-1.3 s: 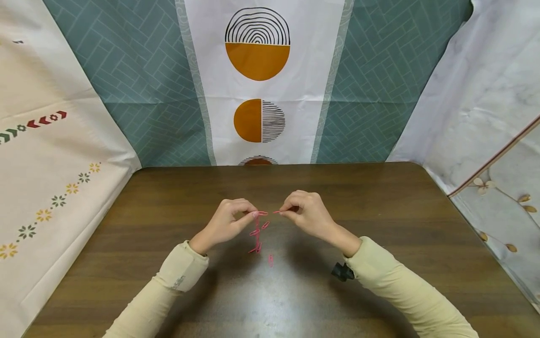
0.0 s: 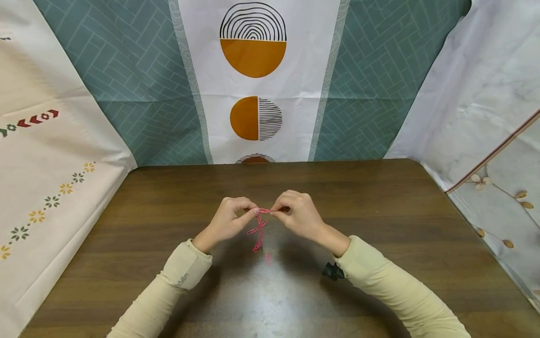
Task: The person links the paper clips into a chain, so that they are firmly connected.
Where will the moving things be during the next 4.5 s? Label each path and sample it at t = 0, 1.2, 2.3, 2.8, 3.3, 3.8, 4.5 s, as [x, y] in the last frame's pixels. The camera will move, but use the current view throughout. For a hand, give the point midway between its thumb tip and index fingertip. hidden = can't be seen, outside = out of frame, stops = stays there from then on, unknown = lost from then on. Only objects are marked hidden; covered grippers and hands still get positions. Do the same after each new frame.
right hand: [268, 213] [273, 211] [271, 207] [269, 206] [269, 207] [279, 221] [272, 255]

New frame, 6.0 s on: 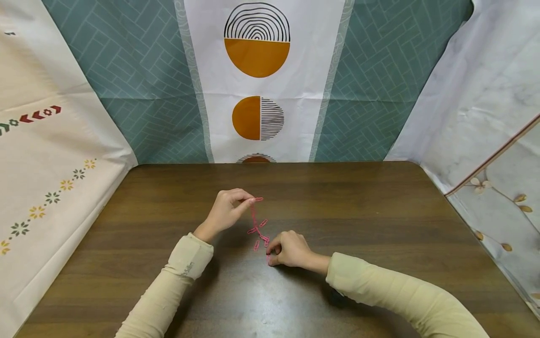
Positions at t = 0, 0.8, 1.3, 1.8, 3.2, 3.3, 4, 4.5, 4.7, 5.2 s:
pink paper clip: [257, 199] [261, 200] [264, 202] stops
pink paper clip: [269, 259] [275, 262] [285, 244] [291, 233] [285, 206] [282, 204] [272, 199] [272, 199] [272, 200] [278, 198]
left hand: [252, 202] [256, 203] [259, 205] stops
right hand: [265, 261] [272, 264] [280, 245] [287, 234] [286, 205] [283, 203] [272, 198] [273, 199] [274, 200] [280, 197]

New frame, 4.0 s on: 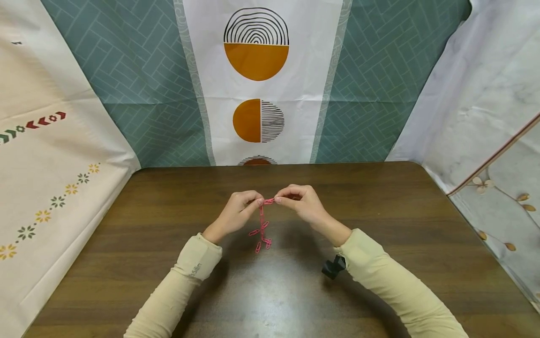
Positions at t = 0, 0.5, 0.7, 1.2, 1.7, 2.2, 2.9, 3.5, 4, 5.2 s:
pink paper clip chain: [262, 230] [263, 231] [262, 230] [263, 230] [268, 227] [275, 229] [270, 229] [268, 233] [267, 239] [265, 241]
pink paper clip: [272, 201] [272, 201] [272, 201] [278, 199] [275, 199] [278, 199] [275, 200] [271, 206] [270, 213] [272, 216]
pink paper clip: [264, 225] [264, 225] [264, 225] [264, 225] [264, 225] [264, 225] [264, 225] [264, 225] [267, 225] [282, 216]
left hand: [261, 204] [262, 204] [260, 203] [261, 207] [265, 207] [268, 201] [268, 204] [267, 210] [265, 217] [265, 221]
right hand: [272, 199] [274, 201] [275, 201] [280, 198] [278, 197] [280, 198] [280, 196] [267, 222] [264, 228] [277, 216]

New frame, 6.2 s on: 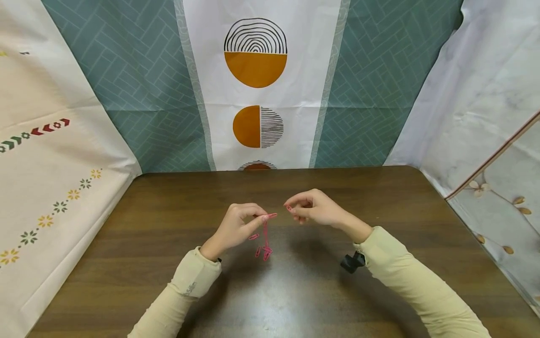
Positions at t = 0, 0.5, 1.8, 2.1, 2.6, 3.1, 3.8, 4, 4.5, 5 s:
pink paper clip: [289, 207] [292, 205] [278, 207] stops

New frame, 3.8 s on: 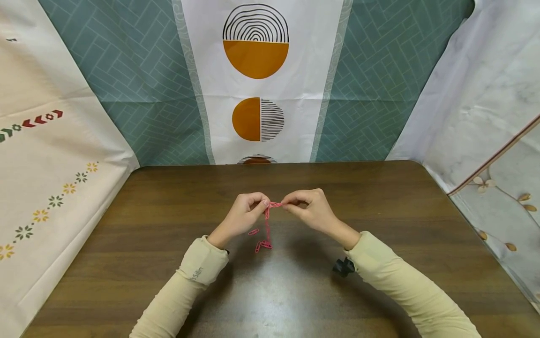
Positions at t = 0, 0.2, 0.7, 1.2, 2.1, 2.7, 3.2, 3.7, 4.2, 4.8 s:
pink paper clip chain: [267, 231] [267, 231] [266, 231] [263, 232] [267, 232] [277, 230] [274, 230] [258, 241] [244, 243] [233, 247]
pink paper clip: [278, 205] [278, 205] [278, 207] [279, 205] [282, 202] [281, 202] [280, 200] [262, 202] [244, 209] [234, 213]
left hand: [267, 206] [267, 207] [268, 208] [266, 208] [266, 215] [274, 204] [272, 207] [253, 210] [234, 217] [225, 218]
right hand: [281, 206] [280, 206] [280, 208] [282, 205] [285, 200] [284, 199] [288, 194] [273, 205] [256, 224] [252, 237]

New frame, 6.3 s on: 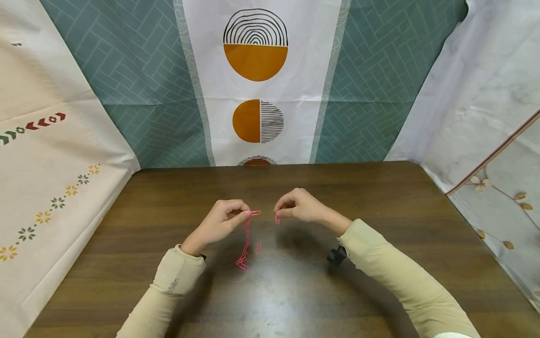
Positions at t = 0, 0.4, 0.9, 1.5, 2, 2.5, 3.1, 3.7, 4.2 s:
pink paper clip chain: [247, 245] [249, 244] [251, 244] [253, 242] [255, 242] [256, 242] [255, 241] [256, 242] [261, 240]
pink paper clip: [255, 213] [257, 212] [259, 211] [263, 207] [265, 208] [265, 208] [264, 208] hidden hidden
pink paper clip: [278, 219] [277, 213] [275, 211] [271, 206] [269, 207] [272, 207] [274, 204] [267, 206] [267, 206]
left hand: [247, 218] [250, 216] [252, 215] [256, 212] [257, 212] [258, 212] [256, 214] [258, 213] [262, 212]
right hand: [273, 216] [276, 211] [276, 212] [273, 208] [272, 208] [274, 207] [277, 205] [271, 205] [270, 207]

